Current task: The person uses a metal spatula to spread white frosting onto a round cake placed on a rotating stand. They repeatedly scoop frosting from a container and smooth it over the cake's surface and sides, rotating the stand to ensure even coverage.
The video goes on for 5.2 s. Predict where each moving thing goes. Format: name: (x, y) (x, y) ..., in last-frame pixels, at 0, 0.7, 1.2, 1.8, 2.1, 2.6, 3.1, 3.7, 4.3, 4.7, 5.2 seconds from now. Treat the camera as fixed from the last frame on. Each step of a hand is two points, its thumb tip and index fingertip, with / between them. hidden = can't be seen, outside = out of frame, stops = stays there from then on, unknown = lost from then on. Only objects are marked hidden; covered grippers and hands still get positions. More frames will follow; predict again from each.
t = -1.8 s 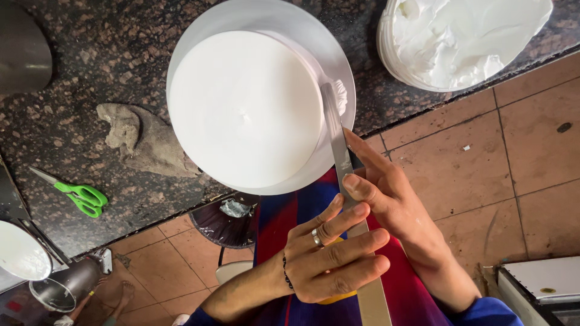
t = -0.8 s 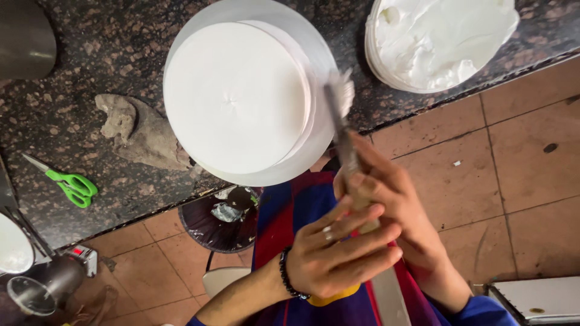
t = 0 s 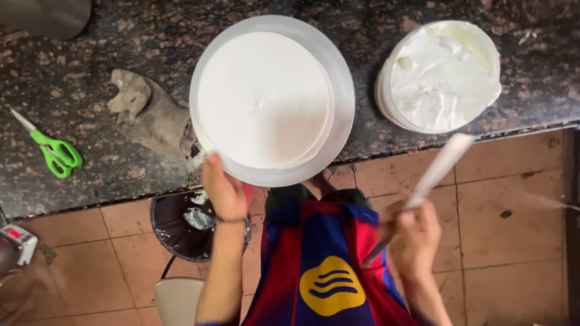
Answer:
long metal spatula: (417, 197) (354, 143) (355, 155) (440, 133) (448, 193) (511, 71) (506, 86) stops
round white frosted cake: (264, 101) (264, 93) (254, 96) (246, 98) (239, 107) stops
round silver cake turntable: (272, 101) (264, 95) (258, 97) (256, 103) (252, 109) stops
white rectangular scraper card: hidden hidden hidden hidden hidden hidden hidden hidden (408, 172) (366, 175) (358, 185)
left hand: (210, 156)/(218, 143) (314, 198)/(306, 170) (284, 181)/(290, 172) (277, 176)/(283, 163) (312, 175)/(318, 159) (409, 135)/(415, 130) (371, 145)/(363, 134) (500, 103)/(497, 82) (401, 158)/(387, 163) (344, 205)/(337, 214) (321, 190)/(322, 203)
right hand: (401, 213)/(396, 203) (359, 155)/(359, 121) (360, 167)/(358, 133) (427, 166)/(438, 136) (436, 217)/(453, 192) (515, 83)/(529, 59) unknown

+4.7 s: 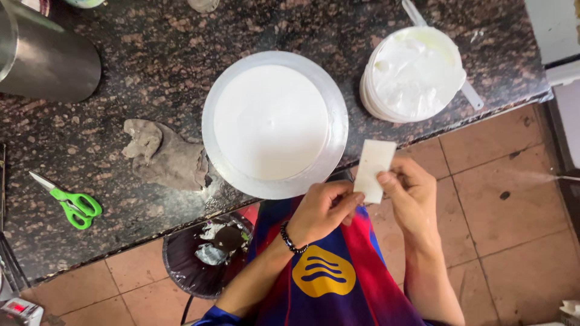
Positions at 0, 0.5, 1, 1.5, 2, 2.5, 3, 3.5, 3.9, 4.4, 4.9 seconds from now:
round white frosted cake: (271, 122) (271, 122) (271, 122) (271, 122) (260, 114) (267, 117) (264, 125) (269, 121) (256, 133) (259, 129) (258, 124)
round silver cake turntable: (275, 125) (275, 125) (275, 125) (275, 125) (268, 116) (274, 114) (273, 120) (277, 117) (268, 125) (272, 121) (271, 116)
white rectangular scraper card: (373, 171) (368, 182) (375, 187) (372, 165) (326, 111) (312, 116) (311, 117) (312, 120) stops
left hand: (360, 198)/(356, 208) (340, 189)/(341, 201) (370, 232)/(371, 235) (291, 231)/(290, 229) (232, 197)/(234, 181) (219, 203)/(220, 185) (250, 233)/(251, 213) (242, 227)/(239, 202) (233, 236)/(231, 212) (226, 222)/(223, 203) (204, 201)/(204, 188)
right hand: (381, 175)/(380, 166) (376, 192)/(372, 185) (385, 196)/(383, 188) (376, 177)/(374, 169) (332, 118)/(339, 110) (325, 121)/(324, 110) (325, 122)/(325, 111) (325, 125)/(326, 113) stops

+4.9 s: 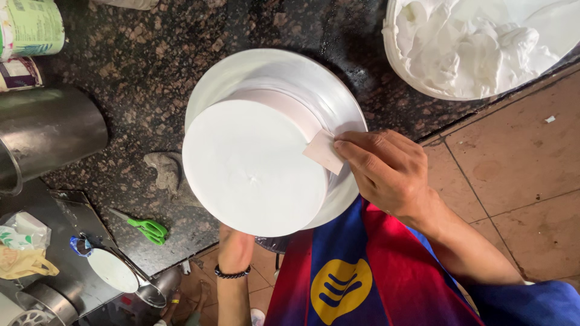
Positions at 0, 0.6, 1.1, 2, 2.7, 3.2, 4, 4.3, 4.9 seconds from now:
round white frosted cake: (256, 167) (250, 163) (247, 166) (249, 173) (245, 175) (247, 172) (252, 155) (267, 137) (267, 137)
round silver cake turntable: (276, 140) (274, 138) (271, 141) (273, 146) (269, 148) (272, 146) (271, 140) (287, 119) (287, 119)
white tub of frosting: (478, 41) (478, 41) (478, 41) (478, 41) (478, 41) (478, 41) (478, 41) (478, 41) outside
white rectangular scraper card: (324, 151) (326, 154) (322, 157) (324, 167) (319, 172) (328, 183) hidden hidden hidden
left hand: (248, 217)/(248, 198) (276, 228)/(271, 202) (272, 233)/(270, 205) (253, 221)/(251, 204) (272, 234)/(268, 208) (282, 237)/(285, 209) (322, 189)/(328, 168) (400, 162)/(398, 137) (518, 74)/(511, 49)
right hand: (345, 148)/(340, 139) (343, 151)/(339, 142) (340, 157)/(335, 147) (347, 162)/(338, 155) (345, 168)/(333, 159) (356, 171)/(342, 164) outside outside outside

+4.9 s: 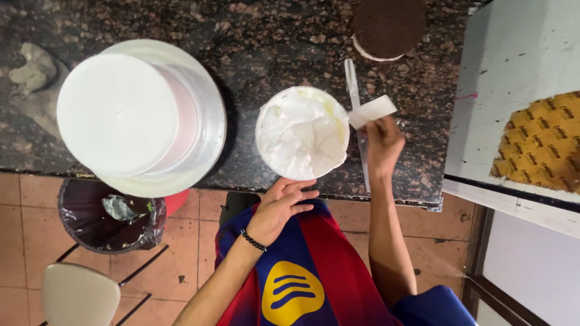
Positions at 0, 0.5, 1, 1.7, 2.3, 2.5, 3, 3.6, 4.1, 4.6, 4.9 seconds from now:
long metal spatula: (358, 122) (358, 122) (349, 119) (244, 174) outside outside (88, 164) outside (153, 221) (206, 199) (203, 177)
round white frosted cake: (122, 115) (122, 115) (122, 115) (122, 115) (122, 115) (122, 115) (122, 115) (122, 115) (214, 100) (196, 115) (196, 115)
round silver cake turntable: (150, 119) (150, 119) (150, 119) (150, 119) (150, 119) (150, 119) (150, 119) (150, 119) (223, 109) (214, 115) (214, 115)
white tub of frosting: (303, 133) (289, 79) (259, 15) stops
white rectangular scraper card: (372, 111) (419, 147) (428, 124) stops
gray-brown cloth rag: (38, 86) (38, 86) (38, 86) (38, 86) (116, 143) (125, 164) (157, 157) (73, 120) (72, 81) stops
left hand: (297, 193)/(303, 179) (268, 144)/(271, 129) (273, 154)/(283, 145) (47, 149)/(59, 144) (110, 147)/(101, 137) (116, 186)/(127, 171) (155, 205)/(161, 187) (52, 133)/(59, 124) (159, 94)/(170, 88) (261, 218)/(271, 195) (287, 221)/(304, 195)
right hand: (370, 123)/(370, 110) (418, 160)/(423, 147) (361, 149)/(370, 147) (323, 164)/(327, 168) (119, 171)/(122, 170) (137, 172)/(134, 168) (177, 183)/(183, 172) (191, 246)/(196, 242) (289, 200)/(298, 163) stops

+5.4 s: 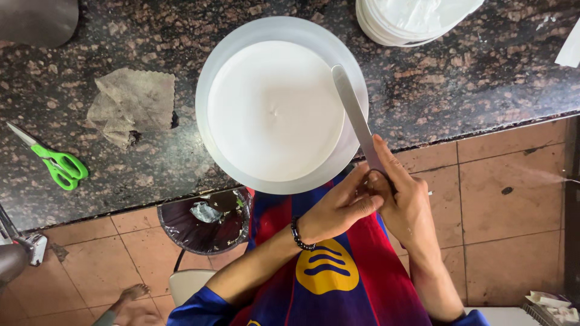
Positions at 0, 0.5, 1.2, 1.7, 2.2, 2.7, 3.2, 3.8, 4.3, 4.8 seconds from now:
long metal spatula: (371, 152) (369, 155) (443, 65) (427, 107) (420, 102) (394, 156) (381, 154) (381, 153) (377, 153) (371, 153)
round white frosted cake: (276, 111) (276, 111) (276, 111) (270, 101) (250, 82) (293, 114) stops
round silver cake turntable: (282, 105) (282, 105) (282, 105) (278, 101) (260, 85) (294, 108) stops
left hand: (379, 200)/(383, 176) (378, 202)/(381, 173) (297, 208)/(307, 211) (229, 163)/(235, 156) (256, 158)/(253, 156) (402, 204)/(409, 164) (405, 204)/(409, 168) (403, 202)/(407, 166) stops
right hand: (374, 175)/(378, 138) (371, 175)/(376, 139) (432, 104)/(450, 64) (421, 126)/(432, 101) (417, 106)/(412, 104) (414, 190)/(405, 159) (407, 194)/(392, 155) (405, 192)/(388, 153) (406, 191)/(384, 153) (403, 188)/(377, 153)

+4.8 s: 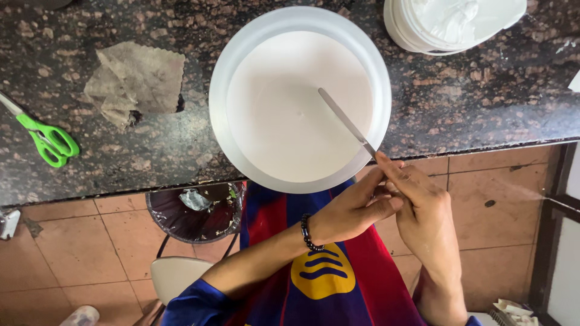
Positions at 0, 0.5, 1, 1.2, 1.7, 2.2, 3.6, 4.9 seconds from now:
long metal spatula: (373, 153) (369, 153) (358, 161) (443, 116) (459, 97) (447, 122) (359, 228) (378, 173)
round white frosted cake: (300, 107) (300, 107) (300, 107) (300, 107) (280, 95) (274, 67) (260, 88) (257, 68)
round silver cake turntable: (300, 100) (300, 100) (300, 100) (300, 100) (284, 95) (285, 70) (274, 94) (268, 76)
left hand: (399, 202)/(404, 168) (399, 202)/(401, 166) (382, 206)/(391, 175) (317, 194)/(329, 192) (239, 157)/(248, 153) (223, 129)/(239, 119) (374, 249)/(383, 245) (182, 109)/(194, 95)
right hand: (402, 192)/(380, 154) (398, 189)/(375, 154) (394, 186)/(372, 158) (453, 125)/(443, 97) (450, 120)/(464, 94) (443, 132)/(447, 108) (348, 195)/(338, 147) (379, 188)/(372, 185)

